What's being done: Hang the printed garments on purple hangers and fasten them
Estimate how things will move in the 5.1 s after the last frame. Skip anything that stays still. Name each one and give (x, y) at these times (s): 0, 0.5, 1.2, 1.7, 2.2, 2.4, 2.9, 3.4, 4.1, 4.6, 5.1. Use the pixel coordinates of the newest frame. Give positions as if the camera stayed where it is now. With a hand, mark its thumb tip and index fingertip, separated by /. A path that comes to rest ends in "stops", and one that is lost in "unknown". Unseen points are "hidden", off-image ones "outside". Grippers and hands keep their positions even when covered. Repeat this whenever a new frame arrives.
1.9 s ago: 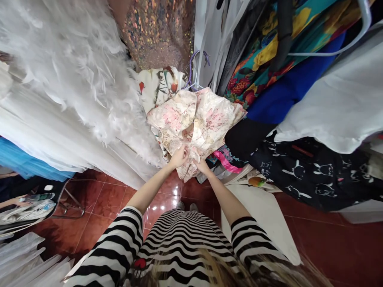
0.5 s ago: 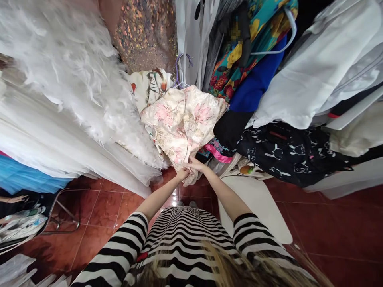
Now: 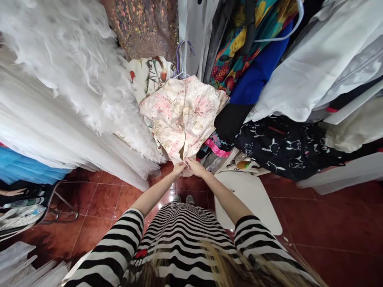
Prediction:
left hand: (187, 166)/(185, 168) (186, 169)/(183, 172) (177, 167)/(177, 169) (174, 170)/(176, 170) (179, 173)/(180, 170) (180, 174)/(181, 174) (188, 180)/(188, 179) (184, 180)/(183, 183) (182, 178)/(181, 180) (184, 177)/(178, 180) (179, 174)/(175, 177)
right hand: (187, 170)/(182, 164) (184, 173)/(183, 171) (177, 168)/(173, 167) (174, 170)/(171, 171) (178, 169)/(176, 173) (180, 171)/(180, 175) (186, 176)/(187, 180) (186, 178)/(187, 181) (180, 175)/(181, 179) (180, 174)/(181, 177) (178, 172)/(178, 175)

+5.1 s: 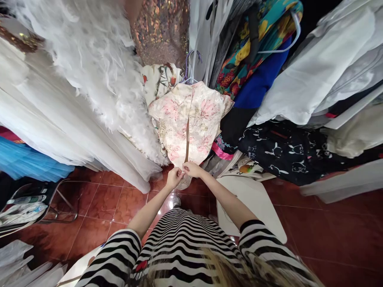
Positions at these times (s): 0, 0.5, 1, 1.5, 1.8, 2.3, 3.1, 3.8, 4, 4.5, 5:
right hand: (183, 171)/(183, 174) (186, 171)/(186, 173) (186, 171)/(186, 173) (186, 169)/(187, 171) (184, 168)/(185, 168) (184, 166)/(185, 167) stops

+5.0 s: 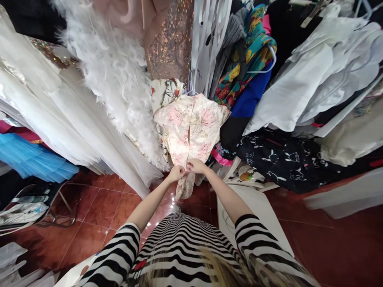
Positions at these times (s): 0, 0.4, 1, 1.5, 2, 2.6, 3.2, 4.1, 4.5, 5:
left hand: (188, 172)/(182, 176) (188, 173)/(184, 176) (187, 167)/(188, 168) (189, 166)/(187, 169) (186, 172)/(185, 173) (190, 159)/(189, 158) (187, 161)/(185, 163) (188, 148)/(185, 148) (184, 147)/(183, 146) (187, 139)/(186, 140)
right hand: (187, 167)/(188, 170) (192, 162)/(191, 165) (190, 164)/(188, 167) (190, 163)/(188, 165) (191, 154)/(189, 157) (191, 157)/(189, 159) (190, 146)/(187, 148) (189, 138)/(186, 140) (186, 135)/(183, 138) (189, 135)/(185, 137)

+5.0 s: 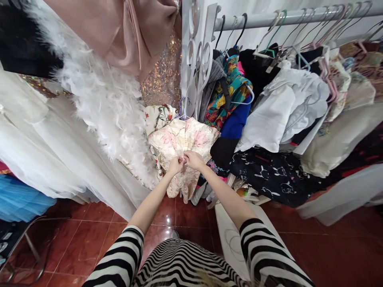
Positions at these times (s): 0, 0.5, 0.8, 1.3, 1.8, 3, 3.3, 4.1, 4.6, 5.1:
left hand: (184, 161)/(183, 163) (183, 164)/(180, 167) (183, 164)/(180, 167) (183, 155)/(182, 154) (183, 150)/(183, 152) (181, 152)/(181, 153) (168, 146)/(169, 146) (153, 133)/(156, 134) (151, 134)/(153, 135) (151, 135)/(152, 137)
right hand: (186, 158)/(182, 160) (185, 150)/(180, 151) (185, 145)/(180, 146) (186, 142)/(184, 144) (185, 140)/(182, 142) (183, 124)/(182, 126) (202, 127)/(199, 123) (217, 132)/(214, 130) (221, 130)/(218, 129) unknown

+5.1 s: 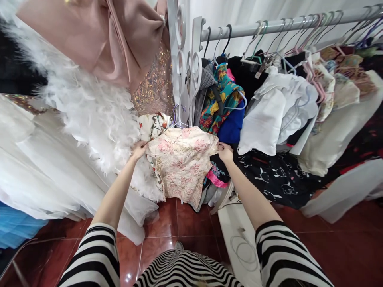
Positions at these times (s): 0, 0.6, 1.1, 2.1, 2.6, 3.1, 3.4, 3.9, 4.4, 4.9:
cream and pink floral top with lilac hanger: (183, 162) (181, 162) (183, 162) (181, 160) (180, 159) (180, 157) (179, 158) (179, 167) (182, 182) (199, 191)
left hand: (147, 145)/(148, 147) (148, 149)/(149, 148) (147, 151)/(150, 151) (157, 138)/(160, 138) (156, 136)/(159, 135) (156, 135)/(159, 136) (154, 137)/(158, 136) (163, 156)/(162, 154) (170, 164)/(166, 166) (168, 147)/(169, 143)

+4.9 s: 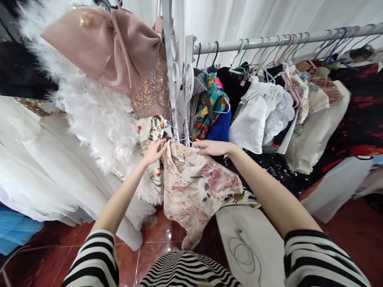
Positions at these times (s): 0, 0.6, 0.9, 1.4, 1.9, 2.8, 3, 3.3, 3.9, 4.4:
cream and pink floral top with lilac hanger: (193, 187) (194, 165) (185, 165) (168, 165) (167, 162) (180, 155) (178, 155) (180, 154) (183, 160) (182, 161)
left hand: (164, 147)/(165, 144) (164, 142)/(160, 148) (165, 141)/(162, 145) (155, 134)/(155, 139) (153, 131)/(155, 134) (173, 121)/(173, 126) (174, 120)/(175, 125) (172, 118)/(174, 122) (160, 138)/(159, 142) (152, 141)/(154, 146)
right hand: (198, 154)/(195, 154) (203, 134)/(197, 132) (186, 132)/(181, 132) (185, 136)/(189, 142) (192, 138)/(189, 140) (212, 135)/(210, 140) (209, 135)/(209, 140) (208, 134)/(206, 137) (207, 137)/(205, 142) (208, 141)/(206, 141)

